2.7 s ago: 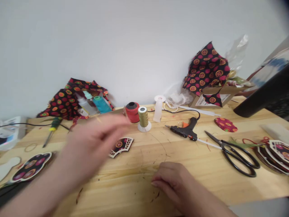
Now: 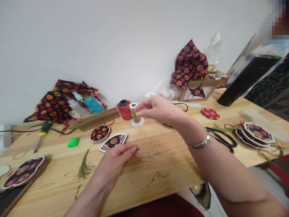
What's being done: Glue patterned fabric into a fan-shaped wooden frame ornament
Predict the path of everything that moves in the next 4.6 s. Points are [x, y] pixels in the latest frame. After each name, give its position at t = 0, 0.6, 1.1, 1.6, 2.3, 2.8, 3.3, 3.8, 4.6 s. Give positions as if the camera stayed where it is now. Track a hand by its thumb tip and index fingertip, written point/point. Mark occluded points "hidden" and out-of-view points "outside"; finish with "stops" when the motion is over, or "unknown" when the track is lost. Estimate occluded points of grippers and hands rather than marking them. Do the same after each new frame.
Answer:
bundle of gold thread: [138, 136] [134, 130] [132, 128] [137, 128] [137, 138] [138, 138] [144, 133] [143, 144] [138, 150]
left hand: [139, 147]/[138, 149] [134, 138]/[136, 144] [134, 132]/[135, 137] [137, 133]/[136, 139] [139, 132]/[140, 134] [141, 134]/[142, 136] [136, 137]/[138, 140] [116, 138]/[120, 127] [141, 151]/[142, 160]
right hand: [137, 114]/[136, 117] [134, 107]/[125, 110] [135, 102]/[125, 106] [141, 112]/[141, 116] [137, 140]/[140, 148] [138, 139]/[141, 147] [152, 119]/[156, 125] [145, 136]/[146, 143] [141, 147]/[144, 152]

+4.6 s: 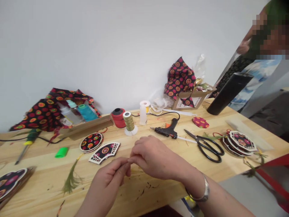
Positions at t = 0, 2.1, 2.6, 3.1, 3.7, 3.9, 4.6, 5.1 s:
black scissors: [202, 143] hidden hidden hidden [173, 164] [177, 163] stops
bundle of gold thread: [129, 160] [128, 159] [129, 160] [128, 161] [121, 160] [121, 160] [130, 165] [134, 162]
left hand: [132, 161]/[133, 171] [124, 164]/[129, 158] [125, 168]/[130, 159] [125, 168]/[130, 161] [118, 162]/[122, 158] [118, 161]/[122, 158] [129, 169]/[136, 162] [125, 169]/[133, 159]

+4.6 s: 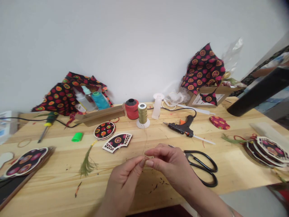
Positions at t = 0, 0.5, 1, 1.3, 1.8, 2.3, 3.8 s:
bundle of gold thread: [146, 159] [150, 156] [144, 176] [146, 170] [144, 164] [142, 164] [117, 144]
left hand: [144, 162]/[151, 156] [139, 162]/[148, 152] [150, 170]/[152, 193] [146, 165]/[148, 175] [144, 155]/[144, 156] [143, 152]/[145, 154] [119, 142]/[123, 142]
right hand: [145, 161]/[145, 156] [153, 152]/[157, 159] [150, 174]/[146, 185] [146, 193]/[150, 207] outside outside [153, 85]/[157, 70]

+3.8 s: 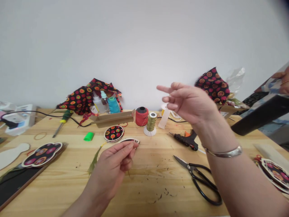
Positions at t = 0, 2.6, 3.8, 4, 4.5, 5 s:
black scissors: [196, 176] [198, 173] [175, 193] stops
bundle of gold thread: [134, 146] [152, 171] [148, 169] [149, 169] [149, 172] [150, 173]
left hand: [137, 145]/[138, 146] [152, 171]/[151, 173] [150, 166]/[150, 168] [151, 168]/[153, 169] [152, 173]/[158, 172] [153, 173]/[158, 173]
right hand: [173, 100]/[177, 89] [208, 182]/[199, 176] outside/[179, 215] [171, 215]/[180, 215] [173, 211]/[171, 215] [173, 211]/outside

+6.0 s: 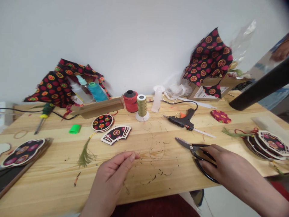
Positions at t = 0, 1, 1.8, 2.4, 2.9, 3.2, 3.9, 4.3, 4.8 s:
bundle of gold thread: [138, 156] [139, 157] [144, 156] [143, 156] [143, 156] [144, 158] stops
left hand: [138, 154]/[138, 154] [139, 156]/[140, 157] [142, 153]/[145, 154] [143, 156]/[145, 162] [144, 155]/[146, 165] [147, 158]/[146, 172] [149, 162]/[149, 173] [146, 159]/[144, 173] [149, 160]/[148, 176]
right hand: [203, 159]/[205, 160] [167, 148]/[165, 153] [147, 155]/[147, 161] [147, 157]/[144, 164] [148, 157]/[145, 163] [150, 156]/[143, 147] [150, 157]/[145, 165] [149, 157]/[146, 165] [149, 156]/[144, 163]

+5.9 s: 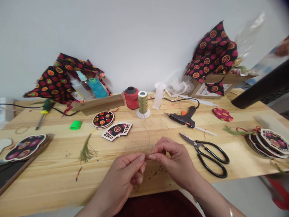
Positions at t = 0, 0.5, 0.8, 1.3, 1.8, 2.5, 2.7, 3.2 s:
bundle of gold thread: [147, 156] [147, 157] [148, 156] [148, 158] [156, 151] [152, 173] [150, 181] [149, 167]
left hand: [148, 155]/[146, 170] [150, 158]/[148, 172] [149, 157]/[152, 167] [150, 159]/[149, 176] [143, 155]/[153, 157] [157, 168]/[161, 185] [154, 169]/[153, 182] [149, 153]/[149, 163]
right hand: [150, 155]/[151, 159] [150, 153]/[151, 159] [152, 149]/[148, 148] [148, 156]/[150, 160] [163, 143]/[167, 152] [161, 169]/[155, 180] [158, 179]/[158, 193] [148, 197]/[155, 205]

